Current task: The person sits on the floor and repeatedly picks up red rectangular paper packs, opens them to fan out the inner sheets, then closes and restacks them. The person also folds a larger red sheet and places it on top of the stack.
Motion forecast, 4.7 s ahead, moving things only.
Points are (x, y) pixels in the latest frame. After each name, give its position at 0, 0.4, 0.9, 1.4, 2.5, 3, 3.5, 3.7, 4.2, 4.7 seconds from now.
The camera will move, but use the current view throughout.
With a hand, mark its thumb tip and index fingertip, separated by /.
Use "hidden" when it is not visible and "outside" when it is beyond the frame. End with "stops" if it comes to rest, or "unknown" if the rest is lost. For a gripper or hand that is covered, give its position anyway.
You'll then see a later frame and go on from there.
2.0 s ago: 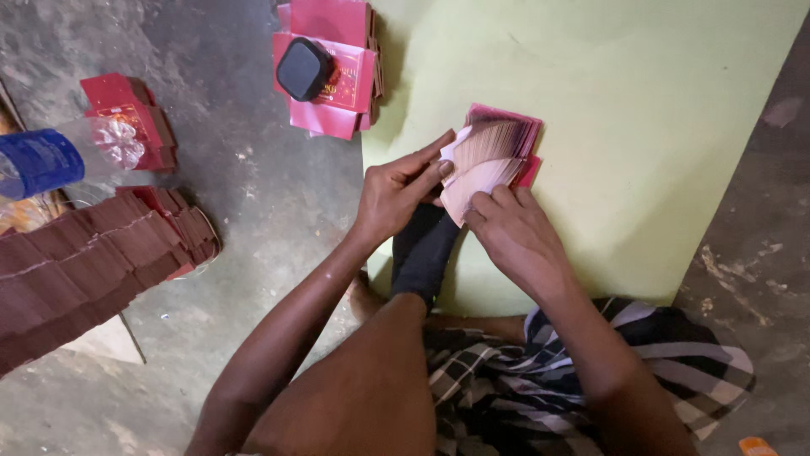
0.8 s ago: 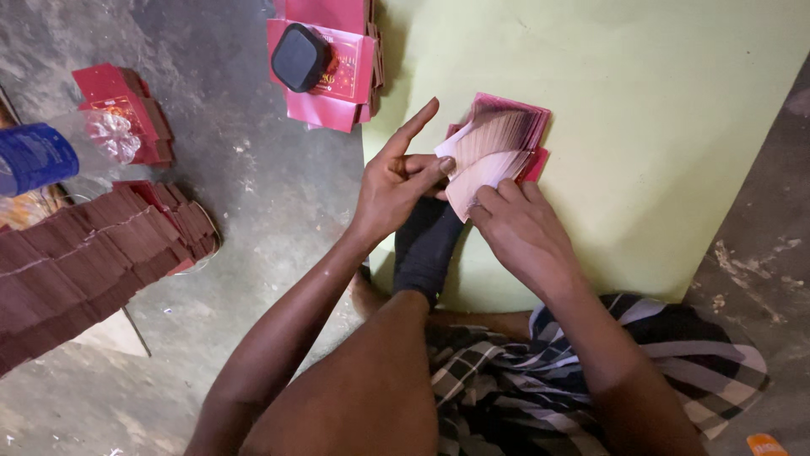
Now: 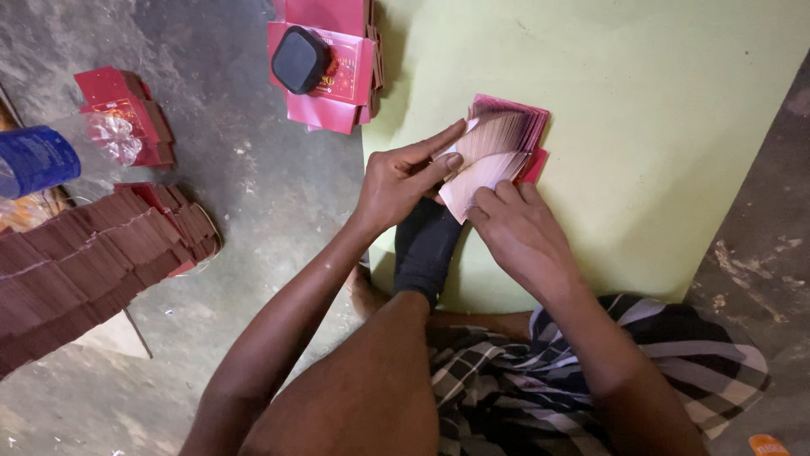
left hand: (455, 160)/(457, 126) (455, 152)/(459, 119) (462, 150)/(471, 116) (465, 140)/(468, 99) (474, 140)/(479, 108) (475, 143)/(485, 111) (490, 142)/(494, 104) (487, 137)/(494, 99) (491, 139)/(502, 104) (497, 138)/(498, 101)

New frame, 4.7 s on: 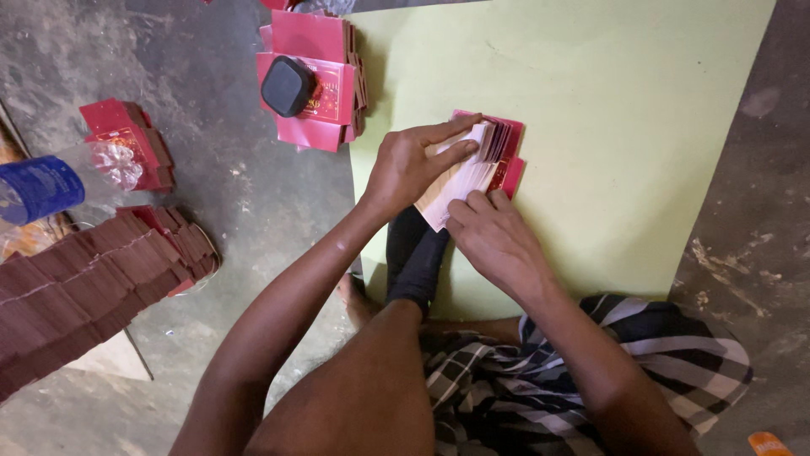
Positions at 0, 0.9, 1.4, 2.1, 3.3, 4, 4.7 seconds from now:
left hand: (475, 148)/(475, 115) (463, 225)/(485, 198) (477, 179)/(437, 93) (440, 170)/(427, 113) (446, 153)/(454, 123) (453, 149)/(463, 123) (459, 150)/(466, 120)
right hand: (462, 236)/(461, 234) (484, 224)/(485, 245) (472, 234)/(462, 216) (477, 227)/(467, 218) (471, 231)/(467, 225) stops

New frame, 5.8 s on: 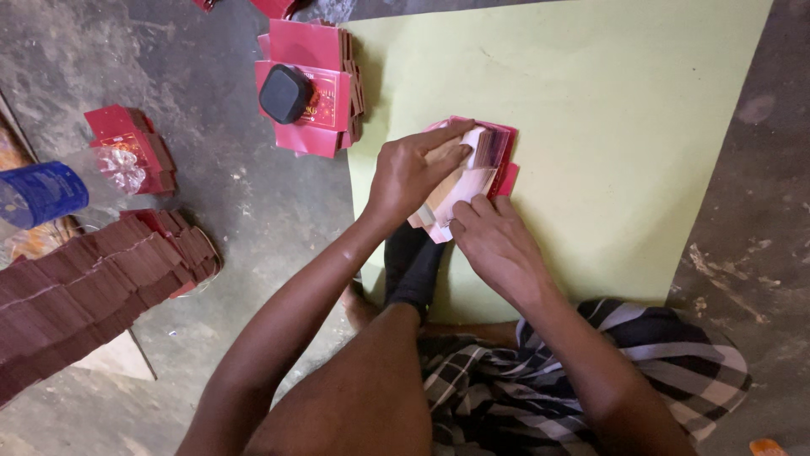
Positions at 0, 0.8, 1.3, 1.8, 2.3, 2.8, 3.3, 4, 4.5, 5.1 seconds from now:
stack of flat red box blanks: (471, 175) (484, 157) (484, 157) (484, 157) (484, 157) (484, 157) (484, 157) (488, 170) (484, 170) (488, 183)
thin bundle of red box blanks: hidden (485, 173) (450, 221) (442, 220) (432, 208) (421, 133) (338, 78) hidden hidden hidden
small black square case: (285, 94) (285, 94) (285, 94) (285, 94) (285, 94) (260, 100) (260, 88) (263, 130) stops
left hand: (470, 150)/(470, 120) (454, 187)/(463, 166) (417, 214)/(424, 207) (401, 231)/(430, 197) (397, 204)/(402, 196) (326, 115)/(279, 60) (339, 108)/(289, 52) (474, 214)/(479, 191) (462, 179)/(473, 149) (458, 188)/(460, 166)
right hand: (464, 238)/(462, 233) (509, 193)/(515, 164) (493, 233)/(516, 193) (468, 256)/(474, 209) (481, 225)/(490, 187) (457, 142)/(458, 127) (357, 88)/(359, 74) (511, 192)/(517, 171) (523, 187)/(532, 165) (507, 188)/(511, 172)

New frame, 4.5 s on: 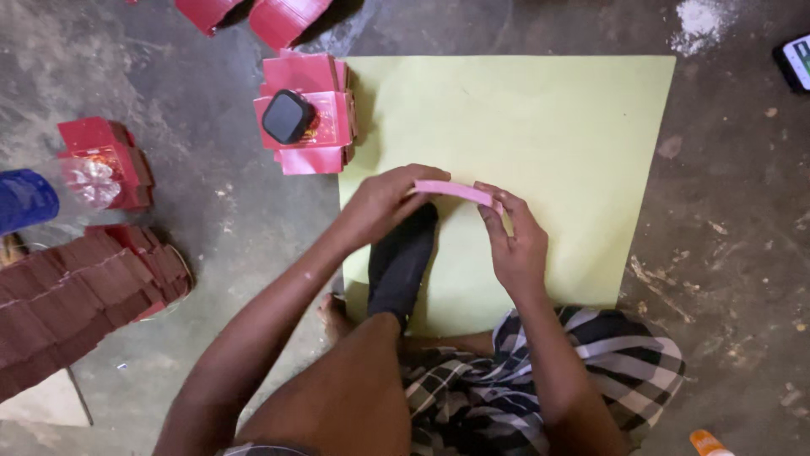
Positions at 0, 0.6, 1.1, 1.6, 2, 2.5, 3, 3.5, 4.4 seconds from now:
stack of flat red box blanks: (453, 193) (456, 205) (408, 249) (160, 293) (3, 315) outside stops
small black square case: (287, 117) (287, 117) (287, 117) (287, 117) (287, 117) (287, 117) (317, 106) (320, 93) (172, 108)
staggered pile of red box blanks: (310, 115) (310, 115) (310, 115) (310, 115) (310, 115) (310, 115) (323, 108) (329, 96) (190, 102)
left hand: (434, 200)/(443, 175) (429, 209)/(432, 189) (375, 256)/(378, 233) (127, 296)/(118, 274) outside (71, 401)/(42, 388) (307, 134)/(289, 103) (305, 122)/(306, 102) (181, 140)/(181, 123)
right hand: (485, 210)/(492, 191) (470, 211)/(474, 198) (443, 263)/(444, 236) (247, 286)/(247, 256) (44, 305)/(66, 265) (283, 196)/(284, 185) (358, 117)/(371, 95) (353, 92)/(357, 88) (186, 99)/(204, 93)

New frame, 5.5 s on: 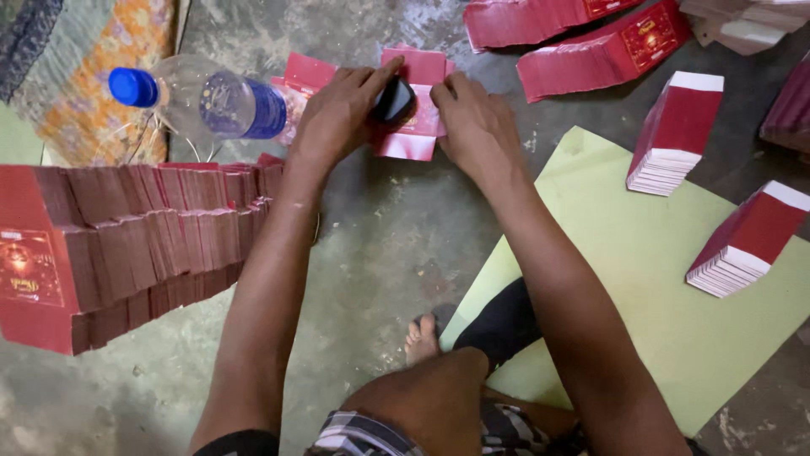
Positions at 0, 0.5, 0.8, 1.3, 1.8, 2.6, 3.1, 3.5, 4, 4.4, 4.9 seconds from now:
small black square case: (392, 100) (423, 149) stops
staggered pile of red box blanks: (413, 106) (435, 148) stops
bundle of red sleeves with white flaps: (753, 236) (753, 236) (753, 236) (753, 236) (753, 236) (703, 259) (650, 390) (656, 388) (644, 358) (664, 380) (694, 402)
left hand: (374, 116)/(400, 56) (462, 200)/(477, 157) (625, 378)/(660, 357) (658, 366)/(659, 363) (805, 330)/outside (750, 299)/(748, 295) outside/(710, 419) (690, 434)/(681, 409) (648, 376)/(669, 362) (710, 422)/(695, 399) (707, 443)/(704, 428)
right hand: (447, 129)/(440, 92) (549, 281)/(558, 258) (616, 417)/(624, 399) (646, 446)/(654, 424) (650, 436)/(658, 415) (654, 428)/(655, 406) (688, 442)/(690, 415) (684, 434)/(683, 415) (648, 390)/(709, 380) (709, 428)/(700, 422) outside/(721, 449)

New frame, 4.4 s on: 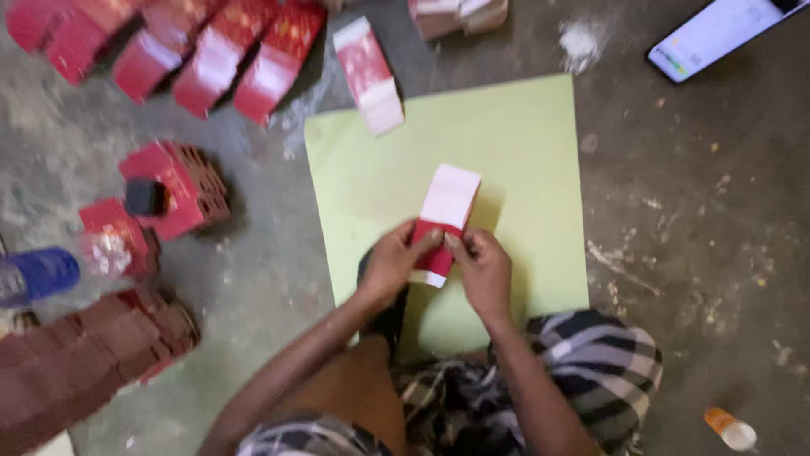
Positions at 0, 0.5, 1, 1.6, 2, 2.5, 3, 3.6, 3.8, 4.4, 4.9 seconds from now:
bundle of red sleeves with white flaps: (443, 227) (462, 225) (454, 244) (459, 241) (466, 222) (440, 235) (422, 241) stops
left hand: (435, 229)/(437, 222) (439, 244)/(451, 236) (437, 257)/(452, 243) (434, 247)/(447, 233) (442, 233)/(450, 221) (417, 231)/(421, 215) (411, 259)/(418, 231) (414, 270)/(421, 228) stops
right hand: (450, 234)/(455, 235) (459, 245)/(460, 242) (454, 251)/(457, 248) (457, 238)/(465, 237) (457, 239)/(467, 236) (460, 254)/(465, 261) (487, 244)/(490, 244) (468, 218)/(468, 218) (462, 222)/(465, 220) stops

